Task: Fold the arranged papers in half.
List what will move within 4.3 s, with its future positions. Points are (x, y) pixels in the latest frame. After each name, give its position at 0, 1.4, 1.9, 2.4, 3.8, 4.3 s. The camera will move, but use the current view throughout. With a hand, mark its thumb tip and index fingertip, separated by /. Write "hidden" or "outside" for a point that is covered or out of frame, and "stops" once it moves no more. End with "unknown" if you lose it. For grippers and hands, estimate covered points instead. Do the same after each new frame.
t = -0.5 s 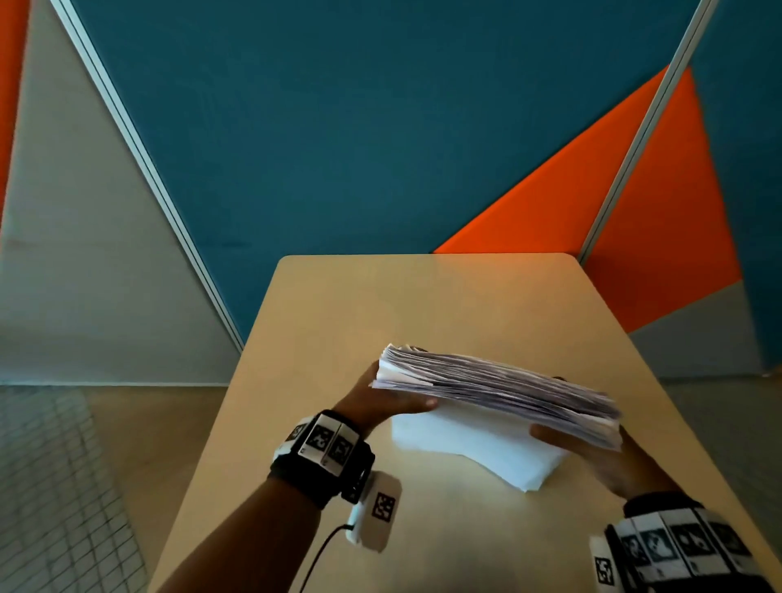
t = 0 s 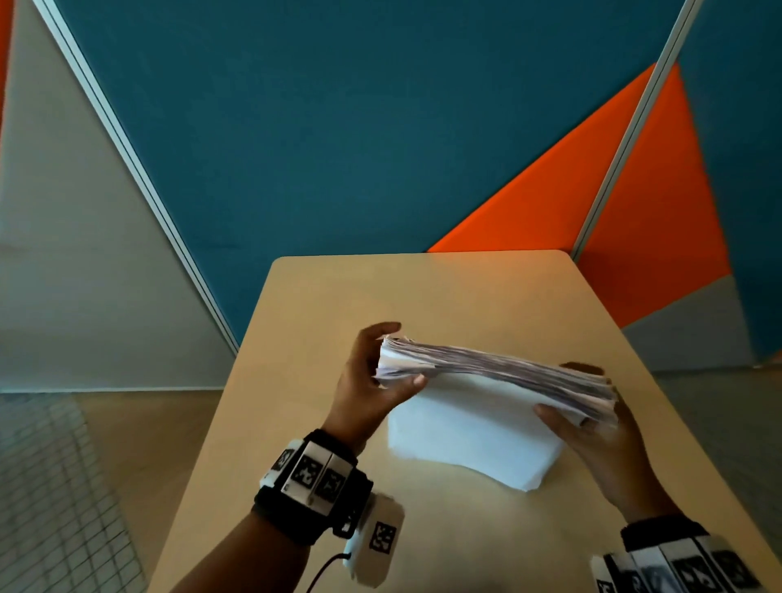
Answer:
thick stack of white paper: (484, 411) (487, 406) (471, 387) (459, 374) (449, 400) (447, 392)
left hand: (426, 377)/(407, 331) (434, 396)/(406, 354) unknown
right hand: (535, 409)/(550, 367) (519, 442)/(530, 392) unknown

